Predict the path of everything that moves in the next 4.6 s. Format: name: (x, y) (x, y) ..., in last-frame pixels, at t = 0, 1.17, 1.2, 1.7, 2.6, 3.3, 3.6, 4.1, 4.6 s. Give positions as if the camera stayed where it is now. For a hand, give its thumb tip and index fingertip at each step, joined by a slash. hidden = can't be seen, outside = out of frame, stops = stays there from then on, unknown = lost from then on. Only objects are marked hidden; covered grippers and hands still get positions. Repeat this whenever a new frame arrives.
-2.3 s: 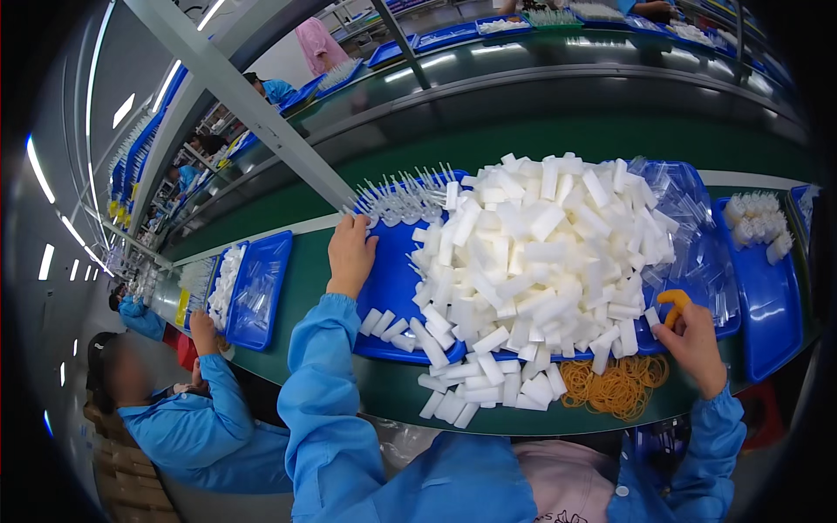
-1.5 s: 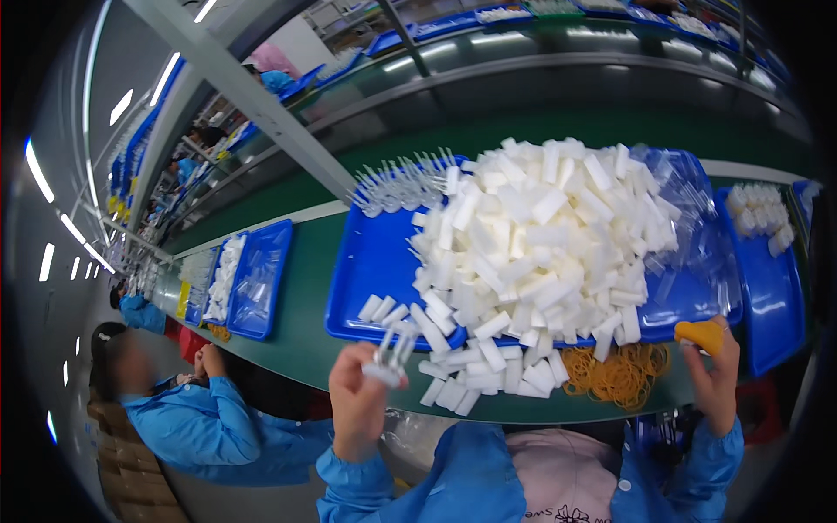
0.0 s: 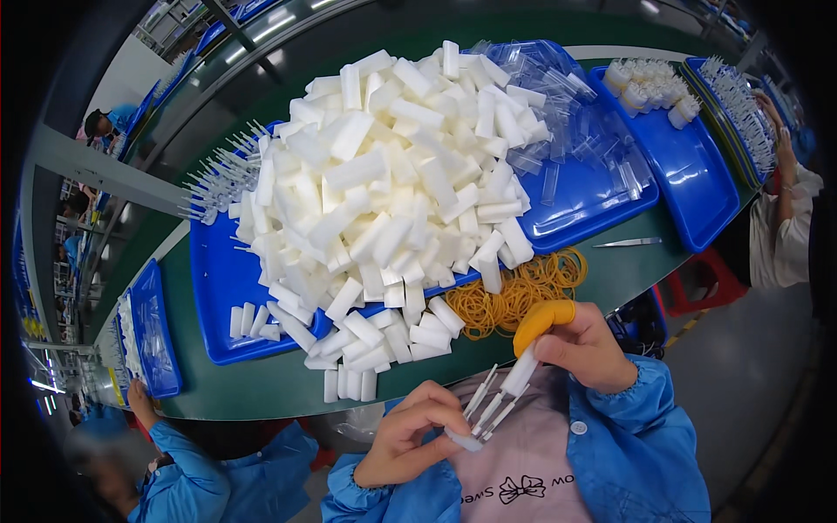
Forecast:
white plastic pronged holder: (479, 416) (473, 384) (474, 383) (493, 378) (508, 383) (499, 372) (504, 374) (503, 393) (427, 396)
white foam sleeve: (519, 374) (482, 372) (483, 371) (509, 376) hidden hidden hidden hidden hidden
white foam sleeve: (490, 273) hidden hidden (534, 294) (525, 378) hidden hidden hidden hidden
white foam sleeve: (517, 241) (517, 241) (517, 241) (517, 241) (517, 241) (548, 291) (534, 328) (512, 394) hidden
left hand: (463, 446)/(469, 430) (468, 412)/(455, 395) (468, 411)/(456, 394) (472, 408)/(479, 398) (481, 411)/(480, 390) (479, 403)/(485, 389) (486, 406)/(495, 393) (484, 423)/(478, 399) (417, 427)/(410, 415)
right hand: (536, 346)/(520, 340) (484, 286)/(482, 247) (484, 285)/(481, 247) (556, 274)/(540, 257) (542, 378)/(538, 344) (569, 271)/(553, 260) (546, 305)/(540, 291) (521, 376)/(514, 353) (451, 315)/(425, 301)

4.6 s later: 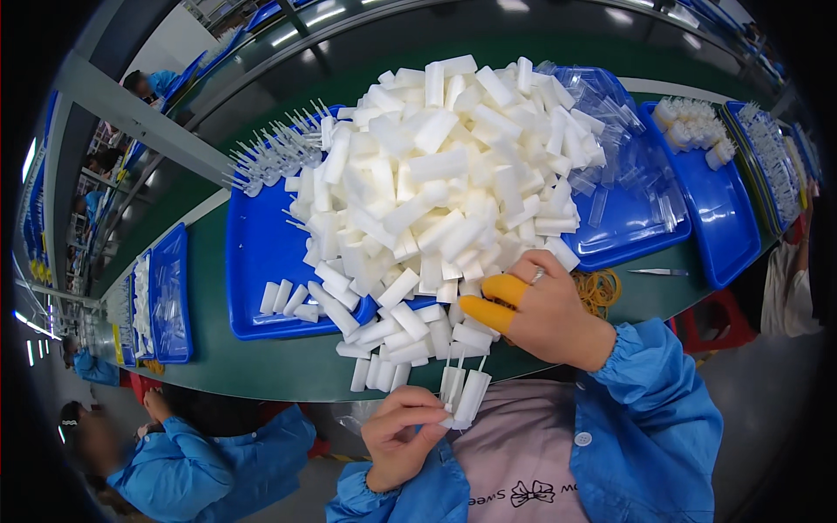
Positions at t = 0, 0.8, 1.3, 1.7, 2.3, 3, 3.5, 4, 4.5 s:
white plastic pronged holder: (462, 395) (499, 393) (513, 406) (525, 411) (523, 398) stops
white foam sleeve: hidden (523, 337) (515, 382) (519, 395) (515, 381) stops
left hand: (447, 424)/(443, 411) (480, 419)/(484, 410) (492, 437)/(493, 416) (506, 450)/(512, 426) (503, 431)/(522, 415) (513, 441)/(511, 412) (513, 437)/(515, 402) (514, 423)/(515, 402) (505, 421)/(492, 397)
right hand: (497, 318)/(476, 301) (535, 321)/(519, 308) (523, 370)/(512, 354) (524, 381)/(515, 366) (516, 367)/(501, 354) (509, 360)/(495, 356) (512, 359)/(498, 351) stops

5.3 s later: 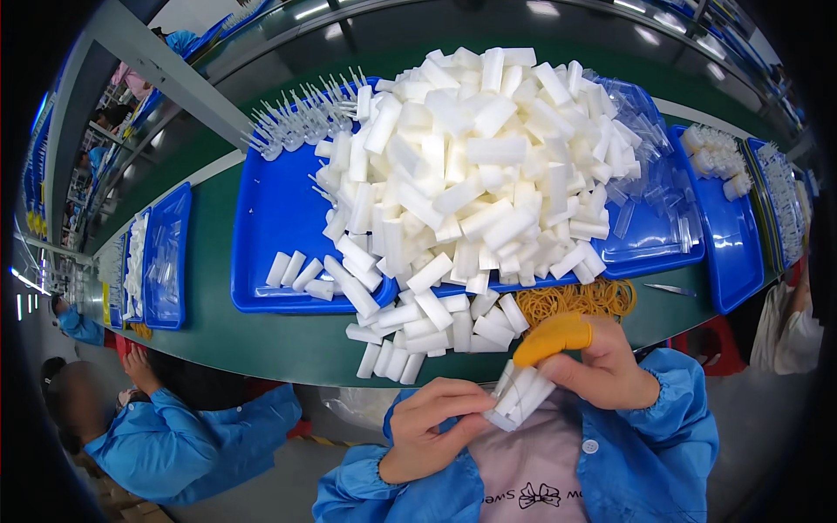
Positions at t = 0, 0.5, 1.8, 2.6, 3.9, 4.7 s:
white plastic pronged holder: (517, 397) (429, 366) (522, 385) (538, 389) (510, 365) (545, 375)
white foam sleeve: (514, 314) (515, 312) (542, 388) hidden hidden hidden
left hand: (486, 419)/(486, 396) (406, 395)/(398, 377) (486, 427)/(511, 419) (532, 437)/(513, 367) (483, 386)/(476, 331) (535, 412)/(522, 341)
right hand: (538, 368)/(528, 351) (524, 334)/(529, 310) (566, 375)/(554, 342) (570, 399)/(562, 370) (645, 239)/(634, 226) (628, 380)/(648, 335)

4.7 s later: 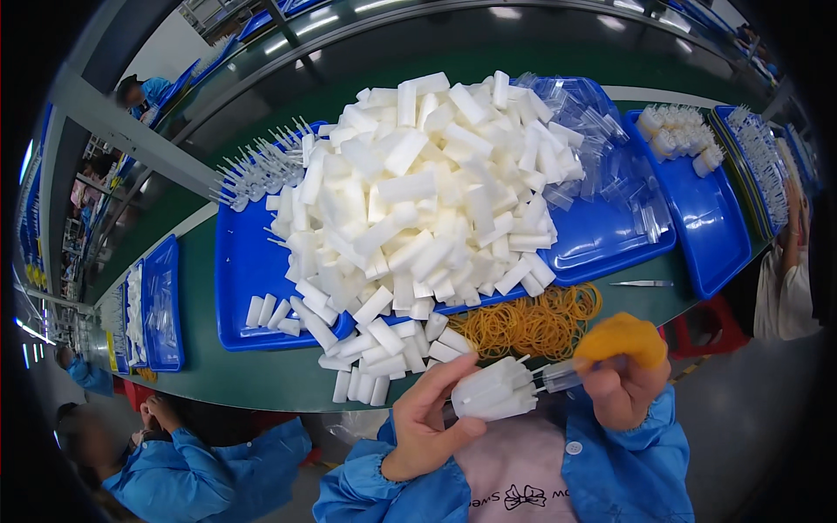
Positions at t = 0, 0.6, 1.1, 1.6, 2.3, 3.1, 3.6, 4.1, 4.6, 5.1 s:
white plastic pronged holder: (493, 391) (496, 389) (493, 393) (491, 391) (472, 373) (511, 367) (515, 381) (501, 368) (501, 362) (513, 372)
clear plastic sleeve: (562, 377) (549, 378) (538, 383) (528, 393) (535, 354) (558, 361) hidden hidden hidden hidden
clear plastic sleeve: hidden hidden hidden hidden hidden hidden hidden (623, 187) (641, 284) (581, 342)
left hand: (485, 427)/(469, 360) (503, 422)/(478, 379) (498, 421)/(488, 397) (491, 415)/(498, 395) (478, 394)/(465, 365) (487, 400)/(475, 354) (498, 420)/(483, 366) (478, 401)/(465, 348) (487, 401)/(460, 342) (501, 407)/(477, 366)
right hand: (569, 395)/(592, 346) (555, 374)/(569, 338) (541, 376)/(557, 341) (531, 396)/(558, 356) (556, 349)/(547, 316) (568, 370)/(576, 342) (547, 399)/(559, 378) (622, 204)/(630, 181) (628, 294)/(636, 257) (589, 333)/(598, 301)

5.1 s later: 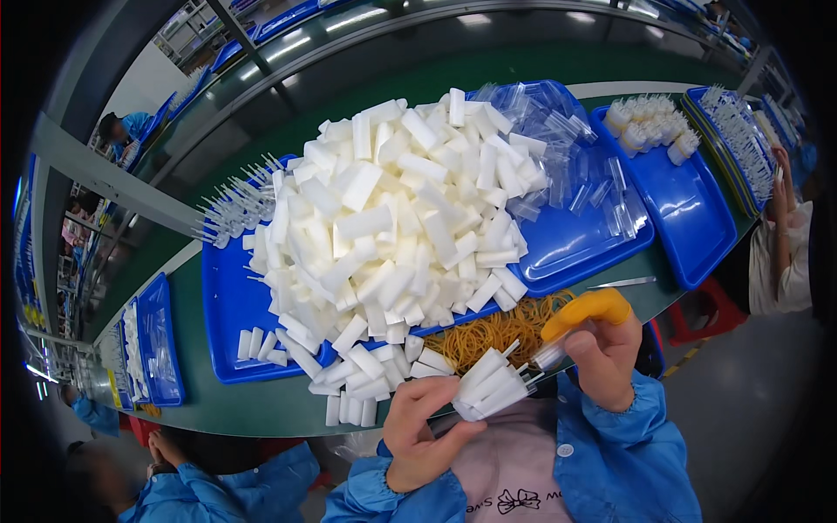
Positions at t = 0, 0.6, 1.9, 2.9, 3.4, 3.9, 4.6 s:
white plastic pronged holder: (489, 387) (497, 389) (506, 390) (493, 394) (481, 385) (483, 384) (495, 381)
clear plastic sleeve: (551, 354) (536, 372) (527, 384) hidden hidden hidden hidden
left hand: (482, 421)/(452, 385) (498, 430)/(465, 384) (501, 425)/(484, 387) (482, 428)/(463, 383) (464, 418)/(447, 377) (461, 416)/(447, 374) (491, 420)/(457, 372)
right hand: (558, 346)/(565, 312) (544, 359)/(552, 333) (534, 380)/(536, 343) (523, 408)/(534, 378) (601, 215)/(588, 197) (586, 213)/(580, 209) (581, 333)/(581, 286)

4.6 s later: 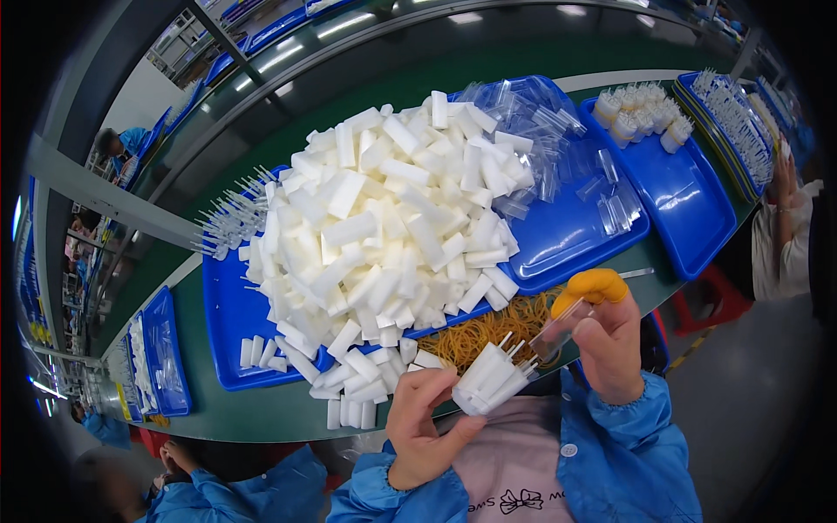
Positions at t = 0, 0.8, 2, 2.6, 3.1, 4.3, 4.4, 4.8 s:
white plastic pronged holder: (489, 380) (501, 387) (490, 408) (481, 384) (493, 386) (494, 378) (493, 366) (494, 398)
clear plastic sleeve: (558, 328) (540, 350) hidden hidden hidden hidden hidden hidden
clear plastic sleeve: hidden hidden hidden (594, 193) (548, 342) (543, 356) (537, 355) (533, 393)
left hand: (487, 419)/(450, 372) (496, 425)/(477, 379) (482, 440)/(447, 403) (460, 419)/(441, 379) (483, 430)/(454, 391) (484, 410)/(460, 371) (480, 404)/(460, 366) (476, 432)/(461, 384)
right hand: (574, 330)/(572, 282) (552, 358)/(558, 309) (524, 424)/(532, 405) (599, 209)/(600, 187) (589, 335)/(573, 296) (558, 362)/(547, 328) (556, 353)/(549, 318) (543, 407)/(550, 382)

